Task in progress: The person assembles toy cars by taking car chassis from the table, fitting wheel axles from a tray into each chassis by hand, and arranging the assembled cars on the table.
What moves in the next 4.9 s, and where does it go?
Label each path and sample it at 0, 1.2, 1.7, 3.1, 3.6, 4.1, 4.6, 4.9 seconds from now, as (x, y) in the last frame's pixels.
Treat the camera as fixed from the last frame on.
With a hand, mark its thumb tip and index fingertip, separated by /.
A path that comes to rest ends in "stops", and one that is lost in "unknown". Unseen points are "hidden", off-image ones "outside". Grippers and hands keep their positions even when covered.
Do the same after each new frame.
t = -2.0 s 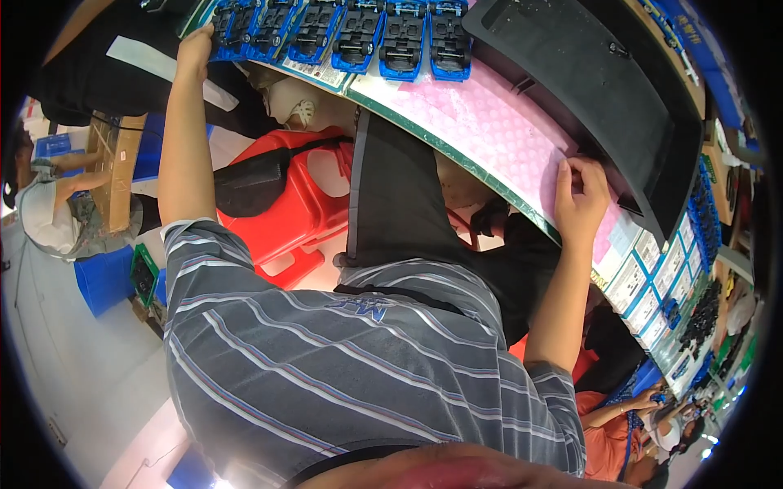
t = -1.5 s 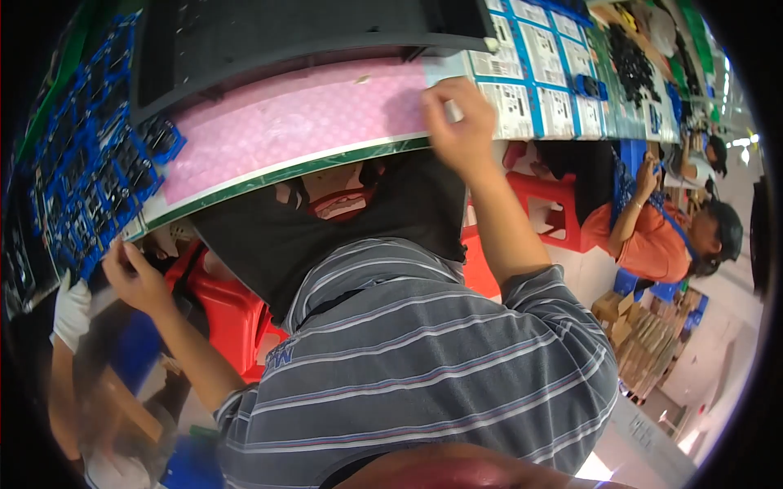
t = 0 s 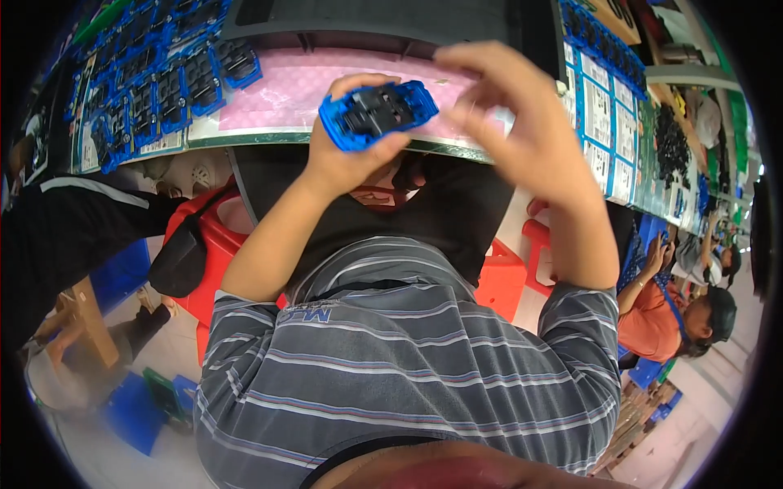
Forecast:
blue toy car chassis: (377, 112) (366, 119) (367, 118) (359, 106) (293, 116) (102, 196) (83, 162) (111, 135)
axle with black wheels: hidden (399, 92) (391, 99) (373, 108) (307, 122) (148, 178) hidden hidden
axle with black wheels: hidden hidden hidden (303, 97) (239, 116) (111, 173) hidden hidden
left hand: (411, 142)/(383, 81) (367, 118)/(367, 77) (365, 123)/(366, 76) (339, 122)/(347, 102) (250, 132)/(263, 94) (114, 181)/(116, 172) (88, 144)/(92, 140) (84, 151)/(81, 153)
right hand: (447, 120)/(449, 57) (415, 111)/(404, 72) (406, 76)/(405, 31) (401, 78)/(407, 64) (419, 85)/(420, 77) (427, 82)/(427, 77) (428, 84)/(427, 78) (422, 86)/(423, 79)

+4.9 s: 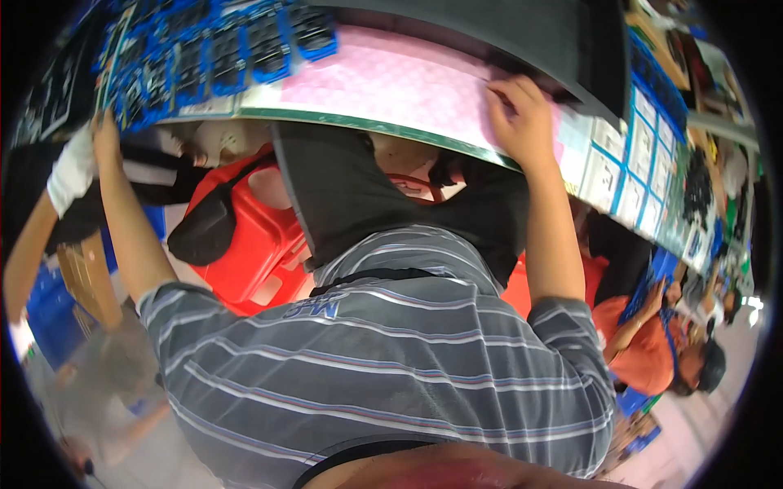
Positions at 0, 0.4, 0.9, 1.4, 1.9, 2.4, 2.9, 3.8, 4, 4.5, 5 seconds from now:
blue toy car chassis: hidden hidden (636, 88) (643, 91) (459, 110) (438, 95) (418, 78) (420, 82) (431, 84) (427, 69) (425, 75)
axle with black wheels: hidden hidden hidden hidden hidden hidden (470, 85) (454, 97) (465, 100) (467, 85) (462, 95)
axle with black wheels: hidden hidden hidden hidden outside outside outside outside outside (445, 57) (405, 65)
left hand: (106, 109)/(102, 111) (133, 160)/(129, 159) (386, 105)/(387, 100) (453, 109)/(452, 107) (479, 118)/(474, 78) (442, 102)/(448, 77) (424, 80)/(425, 65) (436, 88)/(432, 81) (444, 93)/(441, 86) (437, 83)/(436, 69) (447, 94)/(441, 85)
right hand: (494, 94)/(496, 87) (542, 133)/(544, 126) (629, 85)/(639, 82) (646, 100)/(650, 96) (579, 139)/(582, 118) outside (467, 112)/(480, 60) outside outside (451, 80)/(458, 30) (423, 90)/(434, 41)

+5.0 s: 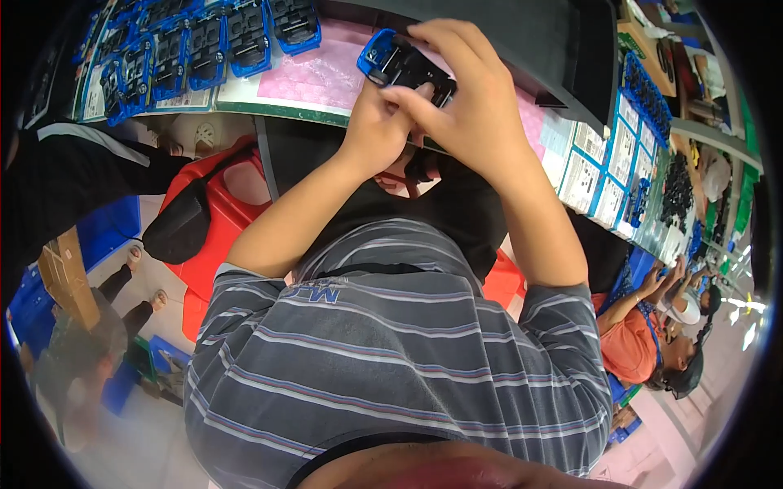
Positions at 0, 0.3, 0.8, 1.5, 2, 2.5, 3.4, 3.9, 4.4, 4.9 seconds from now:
blue toy car chassis: (409, 72) (352, 108) (95, 137) (90, 113) hidden hidden hidden hidden hidden hidden
blue toy car chassis: (636, 202) (636, 202) (636, 202) (636, 202) (636, 202) (642, 199) (427, 89) (435, 84) (434, 86) (405, 85)
axle with black wheels: (445, 94) (384, 129) (113, 141) hidden hidden hidden hidden hidden hidden hidden
axle with black wheels: (389, 61) (320, 87) (78, 133) hidden hidden hidden hidden hidden hidden hidden
axle with black wheels: hidden hidden hidden hidden (553, 96) (553, 96) (557, 78) (559, 60) (455, 117) (436, 104)
left hand: (429, 93)/(424, 83) (350, 124)/(340, 91) (82, 147)/(90, 130) (79, 111)/(85, 112) (283, 103)/(282, 87) (416, 75)/(420, 72) (445, 91)/(446, 83) (448, 88)/(454, 81) (452, 90)/(456, 92) (422, 89)/(430, 95)
right hand: (406, 87)/(421, 38) (467, 91)/(475, 81) (481, 88)/(481, 85) (468, 96)/(471, 89) (552, 147)/(551, 148) (639, 205)/(654, 216) (558, 96)/(551, 84) (552, 73)/(551, 59) (467, 132)/(469, 101) outside

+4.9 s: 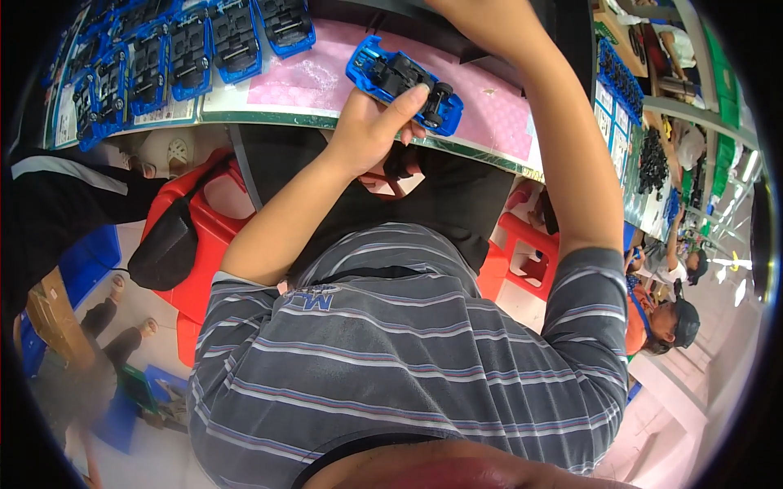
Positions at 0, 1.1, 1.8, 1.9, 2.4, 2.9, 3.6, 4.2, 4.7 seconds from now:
blue toy car chassis: (404, 86) (428, 101) (389, 135) (374, 127) (155, 154) (77, 140) (72, 111) hidden hidden
axle with black wheels: (436, 104) hidden hidden hidden (191, 156) (96, 143) hidden hidden hidden
axle with black wheels: hidden (409, 89) (373, 121) (358, 112) (134, 139) (61, 134) hidden hidden hidden
left hand: (423, 90)/(428, 94) (434, 123)/(431, 113) (407, 153)/(398, 125) (396, 155)/(386, 128) (144, 154)/(153, 132) (65, 139)/(74, 132) (65, 107)/(71, 106) (328, 99)/(327, 91) (367, 102)/(371, 89)
right hand: outside (410, 114)/(434, 57) (371, 137)/(386, 91) (378, 136)/(391, 91) (472, 89)/(474, 86) (465, 87)/(470, 83) (451, 90)/(459, 82) (532, 122)/(535, 125) (581, 79)/(583, 67)

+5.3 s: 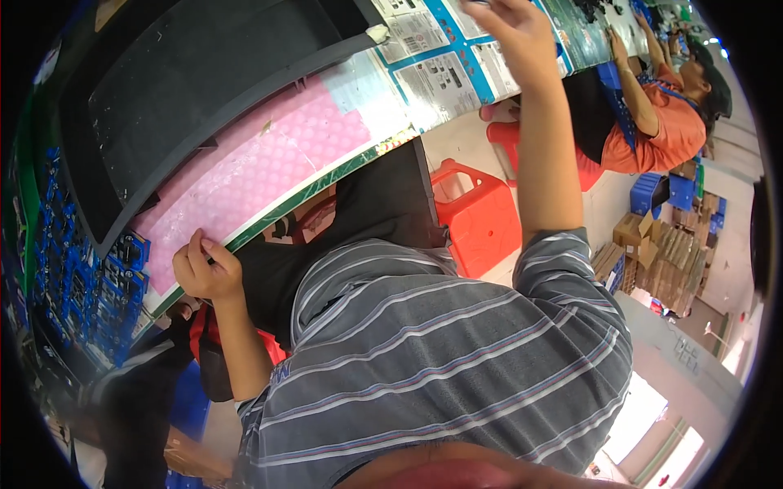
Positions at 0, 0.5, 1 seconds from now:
right hand: (479, 13)/outside (539, 40)/(563, 28) (447, 29)/(456, 6)

